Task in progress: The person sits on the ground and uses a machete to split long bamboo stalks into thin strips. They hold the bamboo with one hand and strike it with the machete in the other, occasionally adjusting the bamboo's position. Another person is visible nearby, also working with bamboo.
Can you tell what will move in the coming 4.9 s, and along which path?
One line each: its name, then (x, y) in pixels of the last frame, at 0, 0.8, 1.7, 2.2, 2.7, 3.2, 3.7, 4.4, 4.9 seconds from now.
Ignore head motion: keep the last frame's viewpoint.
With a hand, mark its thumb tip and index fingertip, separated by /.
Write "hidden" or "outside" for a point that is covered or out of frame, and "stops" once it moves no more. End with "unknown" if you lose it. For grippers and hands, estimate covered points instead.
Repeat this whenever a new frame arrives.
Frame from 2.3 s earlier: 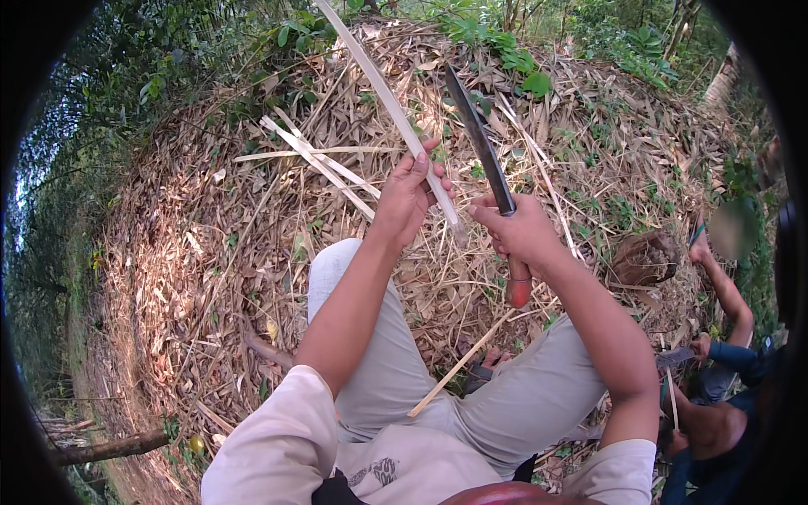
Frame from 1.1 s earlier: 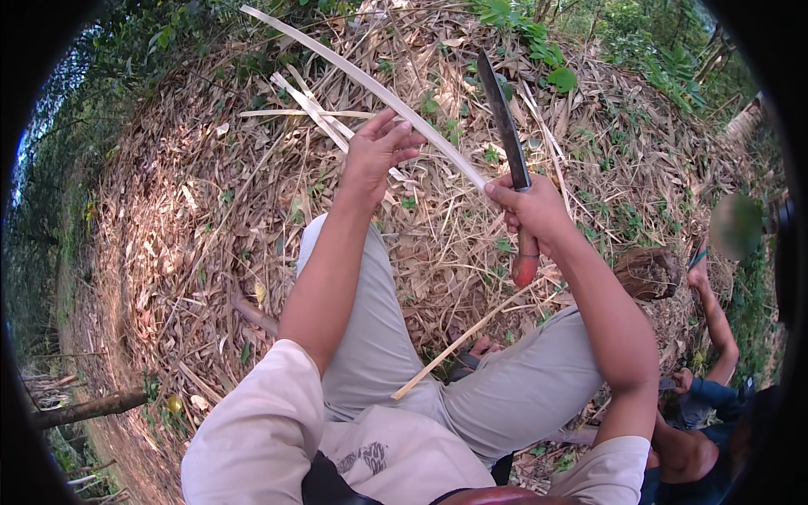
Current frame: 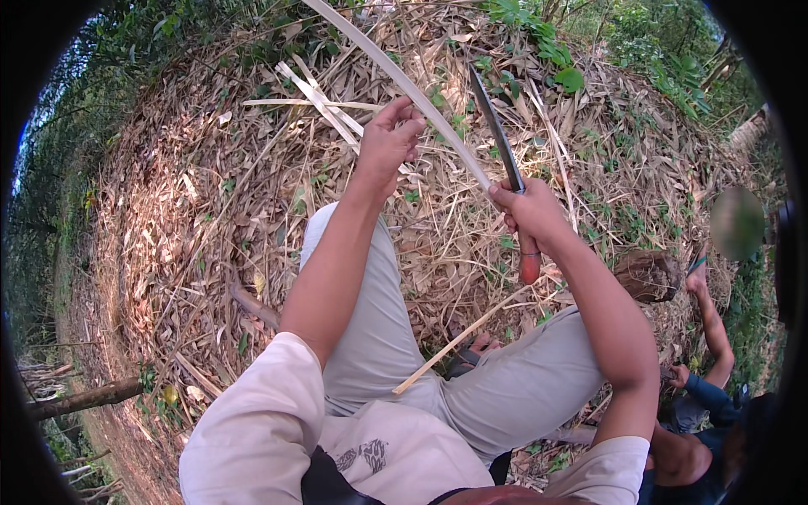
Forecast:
machete with red handle: (511, 168) (513, 171) (521, 159) (556, 134) (585, 149) (619, 172) (611, 331) (652, 320) (667, 306)
long bamboo strip: (401, 81) (415, 79) (374, 101) (405, 125) (432, 160) (479, 167) (535, 228) (582, 210) (580, 205)
left hand: (424, 123)/(414, 100) (437, 119)/(424, 98) (400, 119)/(389, 111) (419, 126)/(421, 135) (470, 160)/(470, 155) (495, 175)/(490, 173) (589, 238)/(580, 238) (620, 238)/(627, 236) (622, 234)/(628, 232)
right hand: (490, 190)/(495, 196) (491, 189)/(497, 195) (492, 170)/(497, 178) (526, 145)/(528, 156) (571, 146)/(563, 161) (608, 170)/(602, 176) (607, 329)/(604, 329) (643, 333)/(644, 330) (659, 318)/(654, 322)

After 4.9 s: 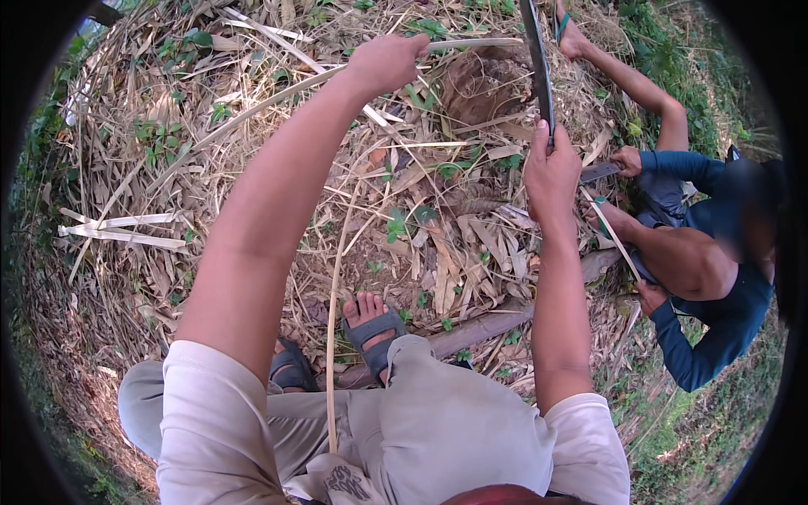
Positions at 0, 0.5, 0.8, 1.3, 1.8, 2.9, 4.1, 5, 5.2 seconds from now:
machete with red handle: (545, 101) (529, 93) (578, 64) (534, 97) (534, 98) (546, 88) (546, 96) (566, 83) (538, 91)
long bamboo strip: (322, 78) (327, 76) (328, 82) (333, 84) (336, 90) (346, 94) (341, 101) (341, 92) (341, 92)
left hand: (408, 59)/(417, 50) (408, 62)/(416, 53) (403, 67)/(413, 56) (405, 66)/(419, 56) (406, 68)/(419, 57) (421, 61)/(408, 76) (431, 66)/(423, 64) (436, 61)/(429, 56) (440, 61)/(429, 61)
right hand: (544, 124)/(541, 132) (522, 114)/(523, 132) (561, 90)/(552, 103) (528, 106)/(526, 124) (529, 107)/(531, 122) (532, 103)/(530, 117) (539, 107)/(538, 127) (546, 98)/(549, 110) (536, 108)/(540, 123)

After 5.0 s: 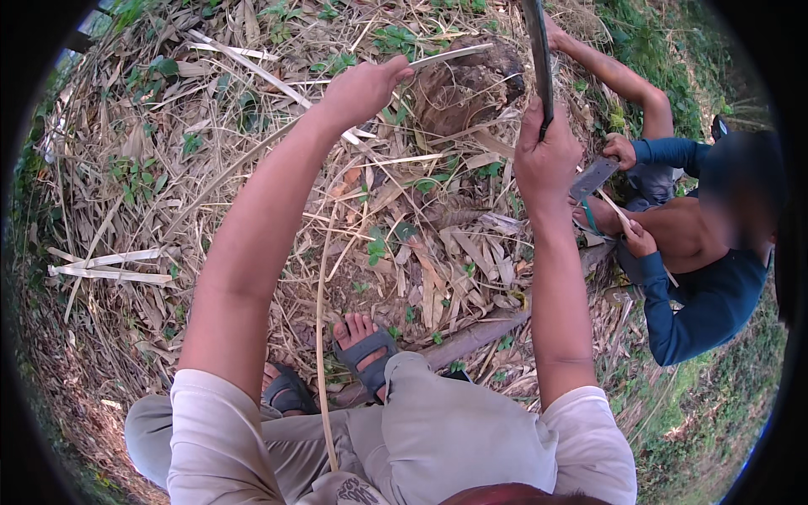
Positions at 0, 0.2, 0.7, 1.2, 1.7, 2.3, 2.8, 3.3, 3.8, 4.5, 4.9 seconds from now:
machete with red handle: (544, 88) (515, 96) (541, 68) (531, 79) (519, 86) (515, 86) (517, 100) (508, 105) (510, 103) (512, 113) (506, 126)
long bamboo strip: (309, 115) (308, 115) (306, 120) (309, 124) (313, 123) (308, 124) (310, 128) (306, 134) (313, 120) (312, 127) (316, 132)
left hand: (405, 73)/(398, 68) (409, 73)/(398, 73) (410, 74)/(398, 75) (410, 76)/(397, 77) (410, 76)/(400, 74) (410, 75)/(397, 75) (411, 78)/(399, 76) (413, 77)/(398, 80) (418, 79)/(402, 80) (411, 80)/(397, 80) (412, 89)/(399, 88)
right hand: (523, 106)/(527, 118) (513, 115)/(518, 129) (524, 94)/(525, 103) (523, 97)/(520, 111) (516, 103)/(518, 119) (515, 104)/(515, 121) (512, 114)/(513, 126) (508, 122)/(509, 140) (506, 123)/(510, 138) (510, 131)/(513, 149) (500, 134)/(503, 152)

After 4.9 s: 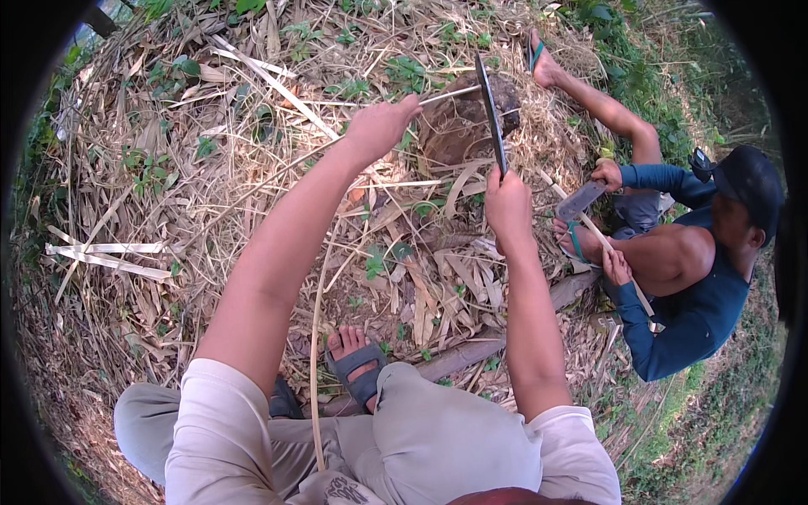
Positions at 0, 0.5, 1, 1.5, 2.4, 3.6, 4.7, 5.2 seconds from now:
machete with red handle: (499, 149) (530, 139) (486, 159) outside hidden (71, 232) (136, 258) (228, 376)
long bamboo strip: (324, 146) (322, 143) (283, 132) (176, 192) hidden (126, 314) (114, 306) (183, 266)
left hand: (415, 111)/(403, 110) (416, 103)/(404, 103) (373, 87)/(355, 109) (250, 124)/(247, 153) unknown
right hand: (493, 156)/(495, 172) (516, 156)/(512, 164) (473, 180)/(462, 187) outside/(383, 4) unknown

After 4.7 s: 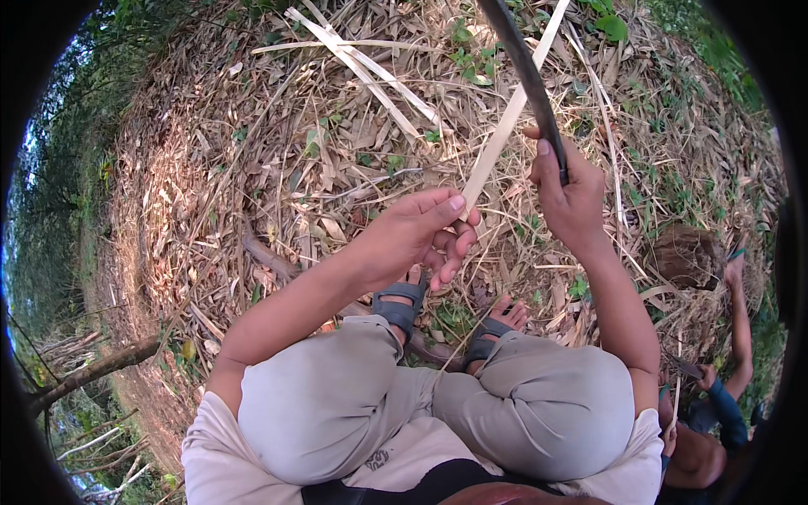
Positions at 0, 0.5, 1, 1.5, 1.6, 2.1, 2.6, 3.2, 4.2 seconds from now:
machete with red handle: (543, 114) (451, 250) (466, 191) (435, 171) (436, 167) (461, 167) (443, 171) (454, 196) (431, 262)
long bamboo strip: (514, 111) (529, 154) (480, 146) (475, 149) (474, 149) (468, 152) (472, 156) (477, 159) (491, 164)
left hand: (457, 199)/(468, 226) (475, 248)/(478, 272) (468, 216)/(472, 227) (435, 194)/(438, 203) (439, 199)/(442, 208) (455, 214)/(456, 225) (450, 221)/(457, 230) (463, 237)/(472, 247) (461, 279)/(448, 298)
right hand: (536, 146)/(529, 132) (489, 281)/(496, 258) (468, 218)/(472, 209) (436, 209)/(438, 172) (438, 211)/(441, 176) (450, 216)/(461, 191) (447, 218)/(458, 201) (471, 229)/(477, 223) (472, 264)/(476, 259)

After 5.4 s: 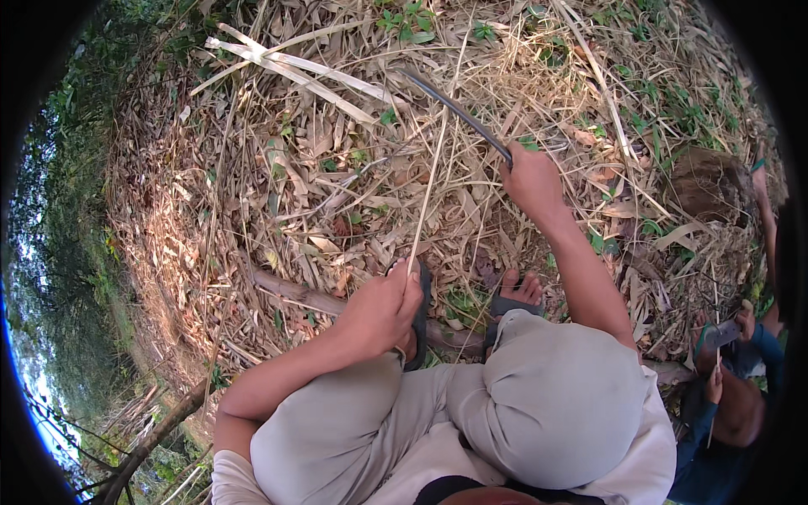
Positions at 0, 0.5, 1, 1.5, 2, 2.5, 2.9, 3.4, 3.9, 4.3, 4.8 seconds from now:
machete with red handle: (486, 135) (403, 229) (508, 93) (518, 112) (504, 189) (450, 234) (503, 140) (415, 218) (520, 104) (485, 150) (509, 144)
long bamboo strip: (441, 141) (432, 126) (426, 161) (389, 120) (424, 92) (502, 122) (479, 144) (461, 122) (445, 120) (457, 154) (481, 138)
left hand: (414, 277)/(406, 279) (405, 272)/(395, 269) (373, 334)/(362, 333) (306, 291)/(322, 315) (439, 208)/(446, 224) (475, 256)/(471, 278) (453, 264)/(452, 284) (432, 240)/(431, 272) (382, 263)/(376, 296) (411, 306)/(412, 322) (424, 291)/(406, 279)
right hand: (506, 168)/(512, 163) (454, 211)/(456, 210) (532, 123)/(532, 118) (503, 139)/(510, 146) (495, 221)/(502, 234) (495, 244)/(505, 239) (513, 180)/(520, 179) (466, 215)/(475, 208) (523, 137)/(530, 144) (456, 178)/(455, 180) (466, 166)/(467, 163)

